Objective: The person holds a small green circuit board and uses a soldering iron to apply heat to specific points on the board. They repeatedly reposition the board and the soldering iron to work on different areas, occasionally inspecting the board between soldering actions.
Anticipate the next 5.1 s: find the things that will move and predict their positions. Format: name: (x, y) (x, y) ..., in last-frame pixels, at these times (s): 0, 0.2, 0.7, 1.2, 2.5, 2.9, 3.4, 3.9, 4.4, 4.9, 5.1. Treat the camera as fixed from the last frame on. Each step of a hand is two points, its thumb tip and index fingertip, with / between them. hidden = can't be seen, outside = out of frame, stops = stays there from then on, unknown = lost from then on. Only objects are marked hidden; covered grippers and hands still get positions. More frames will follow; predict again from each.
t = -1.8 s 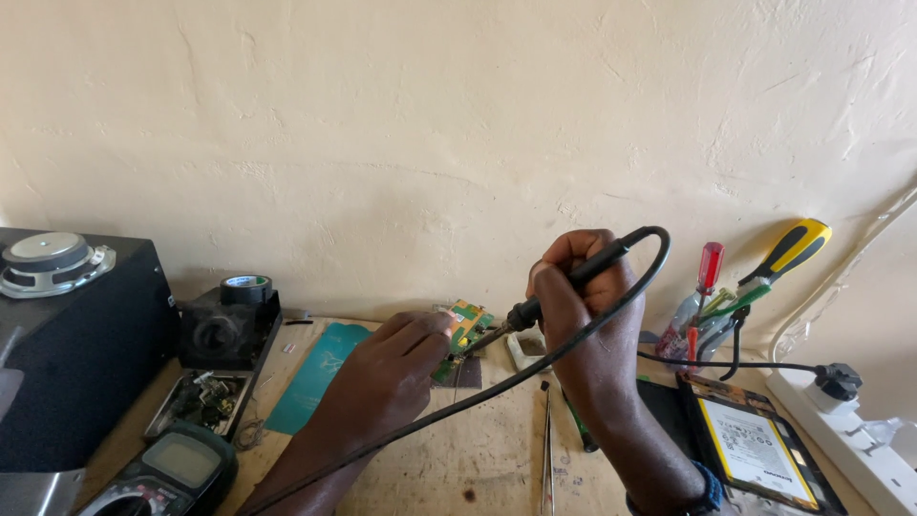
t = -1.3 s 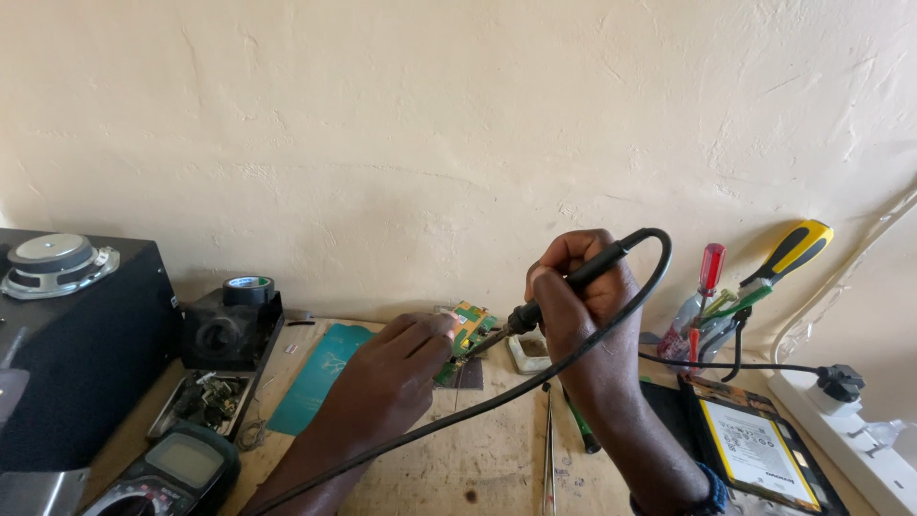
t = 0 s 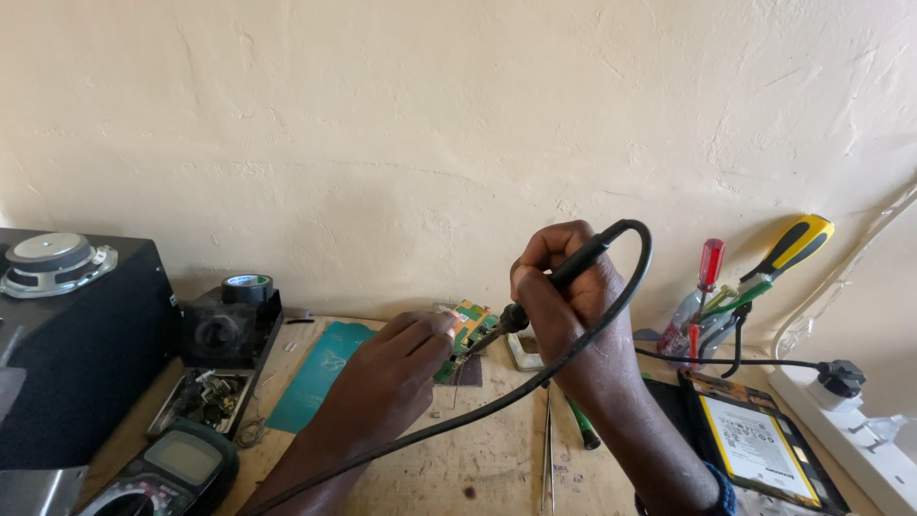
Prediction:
black soldering iron: (530, 304) (527, 302) (520, 297) (511, 290) (517, 293) stops
left hand: (422, 358)/(454, 341) (421, 359)/(455, 339) (421, 353)/(453, 338) (437, 357)/(454, 338) (441, 351)/(460, 339) (438, 349)/(457, 339) stops
right hand: (524, 277)/(524, 271) (520, 275)/(521, 271) (509, 268)/(509, 264) (498, 261)/(502, 261) (484, 290)/(506, 284) (497, 281)/(517, 282) (494, 282)/(515, 283) (492, 287)/(515, 288) stops

